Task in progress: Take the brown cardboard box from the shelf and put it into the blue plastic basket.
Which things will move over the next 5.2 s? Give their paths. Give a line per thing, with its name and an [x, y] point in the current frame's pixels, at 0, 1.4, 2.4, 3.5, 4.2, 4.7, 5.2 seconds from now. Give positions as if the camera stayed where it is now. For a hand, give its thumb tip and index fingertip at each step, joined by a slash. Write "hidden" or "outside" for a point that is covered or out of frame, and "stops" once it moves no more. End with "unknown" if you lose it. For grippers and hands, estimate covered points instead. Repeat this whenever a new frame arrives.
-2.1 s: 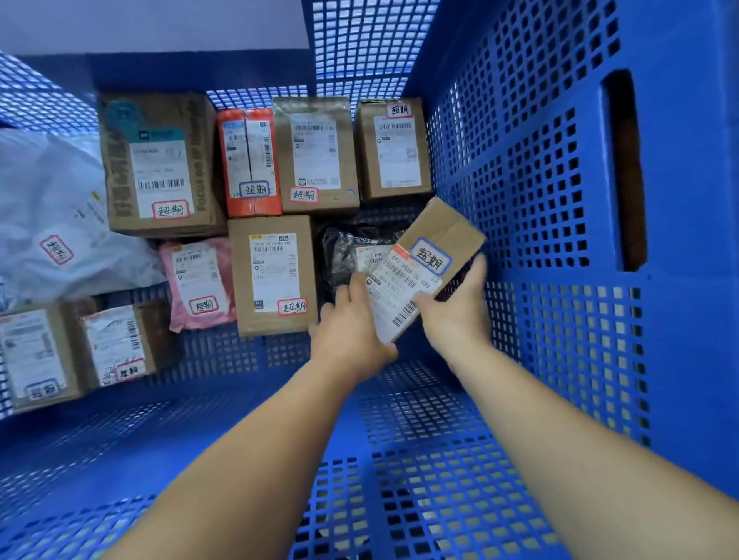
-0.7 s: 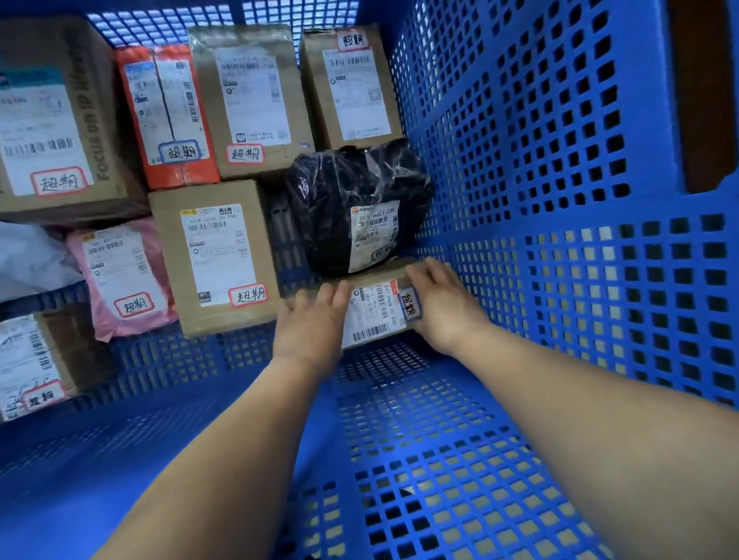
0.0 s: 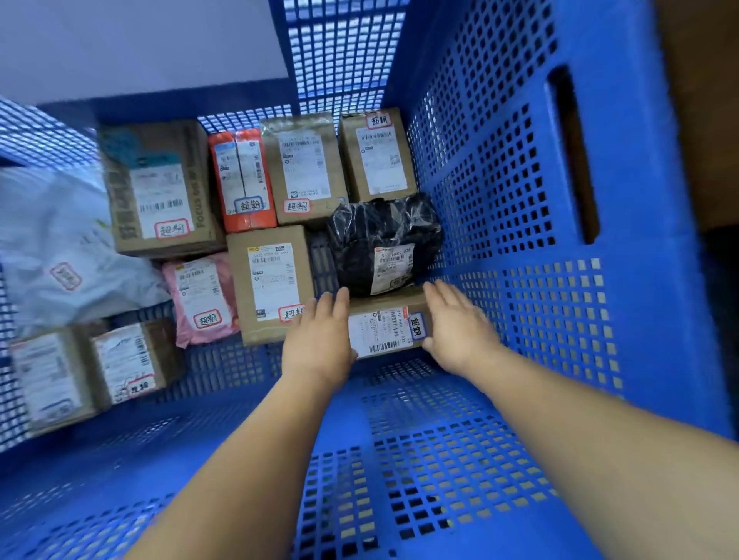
brown cardboard box with white label: [381, 323] [388, 353] [388, 353] [388, 353] hidden hidden hidden
black plastic parcel: [385, 245] [385, 245] [376, 275] [400, 293] [400, 293] hidden hidden
left hand: [354, 343]/[340, 278] [430, 420]/[420, 170] [358, 255]/[361, 226] [479, 335]/[457, 148] unknown
right hand: [432, 333]/[429, 273] [611, 480]/[694, 287] [371, 267]/[384, 235] [529, 339]/[615, 223] unknown

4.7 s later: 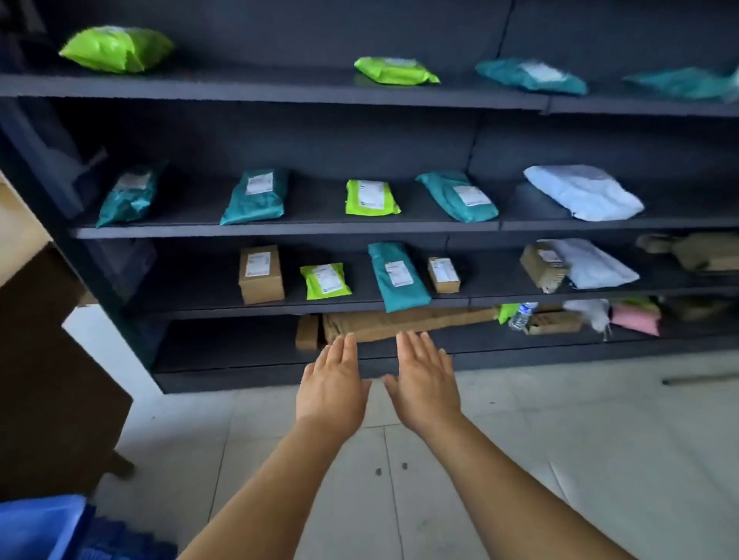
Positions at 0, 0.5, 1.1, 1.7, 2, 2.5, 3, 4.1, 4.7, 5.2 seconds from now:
narrow brown cardboard box: [543, 266] [543, 266] [543, 266] [543, 266] [543, 266] [543, 266] [551, 267] [516, 271] [480, 339] [404, 506]
left hand: [367, 368]/[349, 320] [535, 326]/[522, 280] [571, 279]/[566, 251] [603, 269]/[590, 247] [586, 262]/[572, 244] [559, 267]/[538, 258] [548, 267]/[540, 268] [537, 288]/[523, 280] [521, 366]/[506, 345] [468, 521]/[444, 501]
right hand: [385, 364]/[403, 321] [551, 330]/[574, 296] [596, 285]/[622, 267] [645, 268]/[657, 253] [619, 262]/[627, 251] [581, 266]/[585, 262] [559, 269]/[555, 270] [539, 278]/[522, 276] [507, 336]/[483, 334] [438, 467]/[397, 467]

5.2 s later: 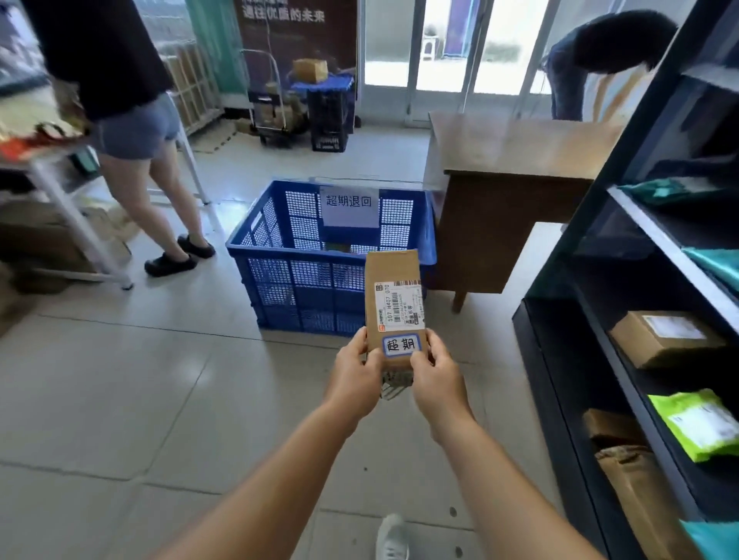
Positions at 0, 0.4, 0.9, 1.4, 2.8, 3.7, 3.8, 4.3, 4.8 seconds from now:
narrow brown cardboard box: [395, 308] [357, 234] [313, 187] [301, 168] [334, 230] [338, 305] [340, 310] [338, 321] [339, 323]
left hand: [380, 350]/[393, 325] [347, 258]/[355, 240] [300, 198]/[306, 189] [285, 171]/[292, 166] [329, 228]/[319, 222] [318, 287]/[330, 280] [320, 292]/[332, 285] [319, 302]/[330, 297] [317, 286]/[324, 280]
right hand: [418, 348]/[420, 321] [376, 259]/[378, 241] [322, 201]/[329, 191] [306, 178]/[313, 172] [334, 228]/[335, 225] [349, 288]/[351, 282] [351, 291]/[353, 288] [347, 300]/[350, 300] [341, 286]/[344, 286]

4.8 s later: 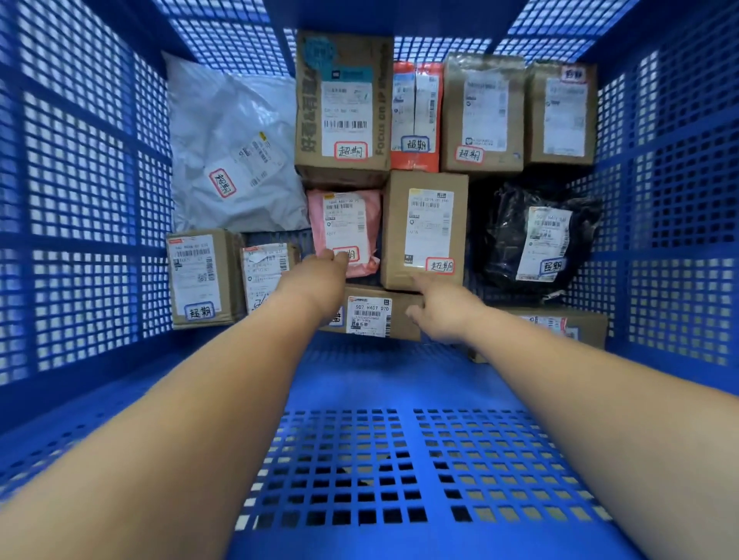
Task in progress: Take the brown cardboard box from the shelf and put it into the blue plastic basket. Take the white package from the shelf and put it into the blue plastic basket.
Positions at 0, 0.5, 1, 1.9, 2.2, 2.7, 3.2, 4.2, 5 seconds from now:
left hand: [323, 297]/[339, 253] [370, 308]/[415, 116] unknown
right hand: [409, 307]/[410, 279] [569, 275]/[555, 158] unknown

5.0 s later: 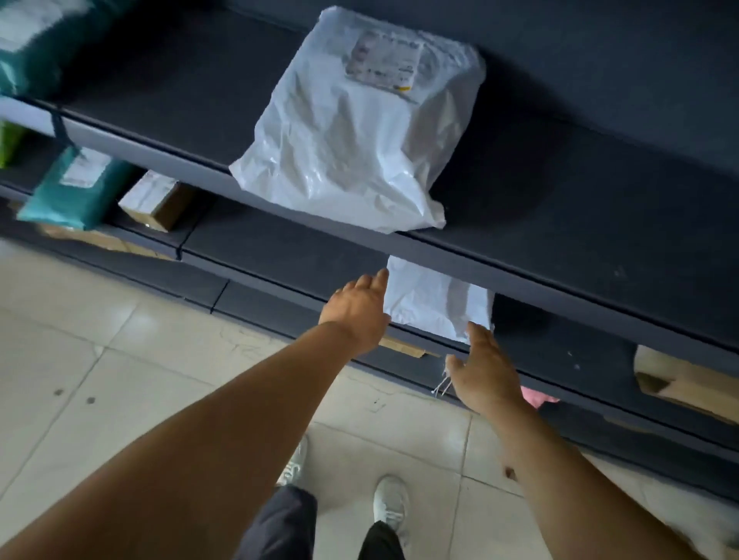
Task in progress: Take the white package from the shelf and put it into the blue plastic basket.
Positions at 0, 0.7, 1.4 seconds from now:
white plastic mailer package: [439, 300] [443, 272] [442, 269]
left hand: [385, 310]/[382, 261] [410, 309]/[402, 275] [396, 306]/[398, 269]
right hand: [451, 352]/[470, 319] [449, 315]/[473, 290] [461, 313]/[473, 287]

